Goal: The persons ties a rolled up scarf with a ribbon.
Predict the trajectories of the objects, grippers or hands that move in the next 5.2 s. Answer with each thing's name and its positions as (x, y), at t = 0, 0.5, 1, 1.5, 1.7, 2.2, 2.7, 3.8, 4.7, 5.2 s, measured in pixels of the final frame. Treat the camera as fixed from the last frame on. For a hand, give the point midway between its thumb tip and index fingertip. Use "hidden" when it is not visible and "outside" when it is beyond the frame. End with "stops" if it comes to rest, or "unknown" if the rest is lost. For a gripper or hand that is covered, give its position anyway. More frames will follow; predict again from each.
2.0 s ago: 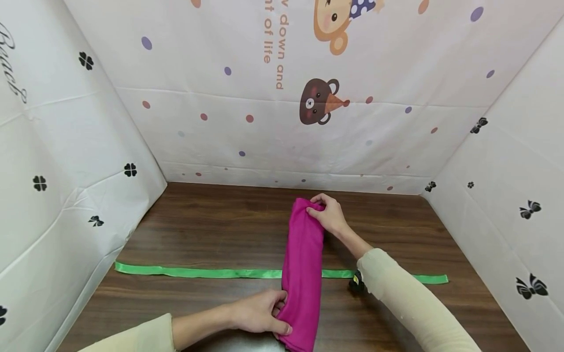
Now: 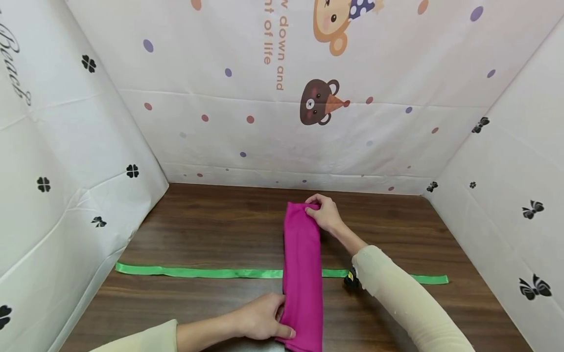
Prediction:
left hand: (295, 332) (294, 335) (294, 336) (295, 335) (295, 335) (294, 335) (296, 335) (280, 312) (277, 287) (275, 278)

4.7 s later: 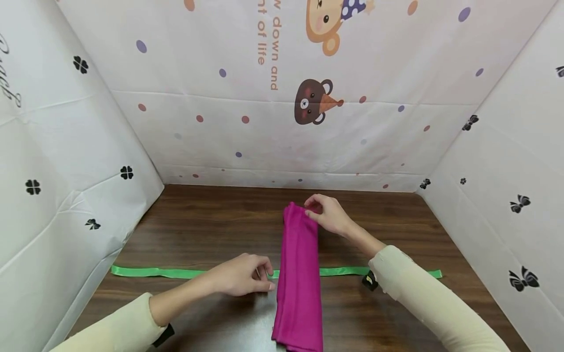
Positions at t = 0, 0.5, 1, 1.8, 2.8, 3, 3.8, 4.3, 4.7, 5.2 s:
left hand: (274, 286) (272, 276) (271, 269) (267, 258) (261, 254) (258, 256) (255, 258) (253, 259) (252, 263) (251, 264)
right hand: (307, 210) (308, 211) (309, 213) (310, 216) (317, 223) (319, 225) (324, 230) (327, 234) (328, 240) (330, 242)

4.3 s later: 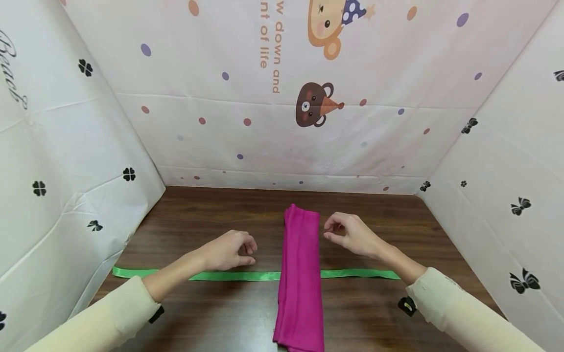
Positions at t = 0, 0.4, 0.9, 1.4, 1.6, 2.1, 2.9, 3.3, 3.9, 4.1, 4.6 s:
left hand: (255, 260) (254, 264) (252, 265) (249, 269) (248, 270) (245, 274) (238, 281) (234, 282) (225, 278) stops
right hand: (328, 236) (329, 241) (331, 243) (335, 247) (336, 249) (340, 256) (353, 268) (359, 270) (371, 275) stops

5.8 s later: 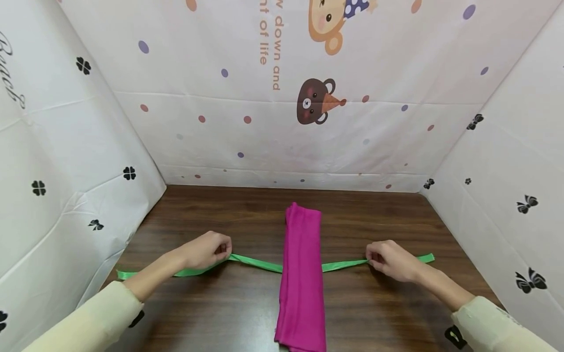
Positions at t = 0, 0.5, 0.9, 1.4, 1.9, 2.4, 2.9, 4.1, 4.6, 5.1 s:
left hand: (227, 258) (228, 258) (227, 257) (229, 251) (232, 248) (244, 243) (249, 240) (260, 228) (264, 226) (271, 227)
right hand: (373, 266) (373, 263) (372, 261) (371, 257) (370, 250) (366, 243) (363, 240) (355, 231) (351, 230) (349, 230)

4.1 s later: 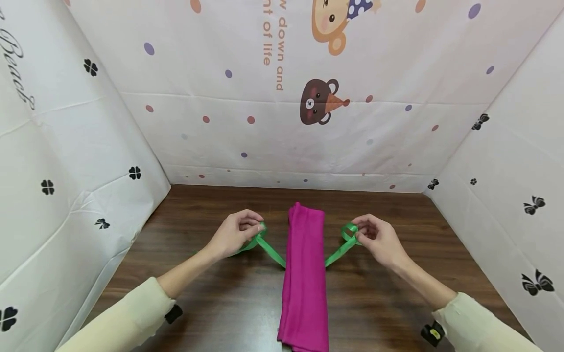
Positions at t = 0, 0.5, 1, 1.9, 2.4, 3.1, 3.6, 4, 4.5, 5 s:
green satin ribbon: (281, 262) (280, 264) (280, 265) (281, 264) (283, 263) (285, 246) (303, 226) stops
left hand: (263, 227) (267, 225) (274, 227) (288, 225) (292, 222) (300, 223) (306, 224) (309, 224) (311, 226) (314, 227)
right hand: (358, 231) (354, 230) (352, 230) (340, 228) (331, 226) (321, 228) (315, 228) (313, 224) stops

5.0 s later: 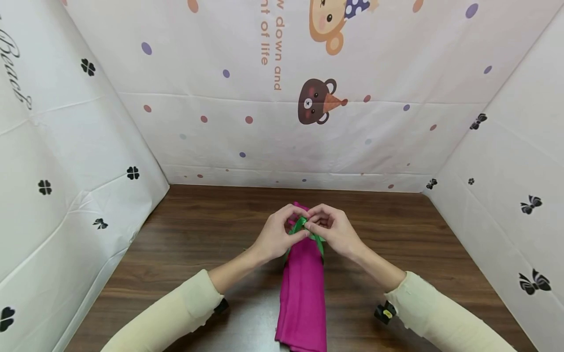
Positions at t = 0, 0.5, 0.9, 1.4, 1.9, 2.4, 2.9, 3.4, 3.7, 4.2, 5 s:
green satin ribbon: (300, 226) (300, 226) (302, 227) (300, 227) (301, 229) (302, 234) (302, 237) (304, 239) (304, 242) (303, 246) (302, 248)
left hand: (311, 227) (310, 226) (306, 225) (302, 230) (302, 227) (299, 226) (296, 227) (292, 228) (286, 230) (278, 233) (269, 235)
right hand: (308, 222) (309, 225) (309, 226) (308, 228) (311, 227) (316, 224) (319, 225) (322, 225) (326, 227) (331, 226) (337, 231)

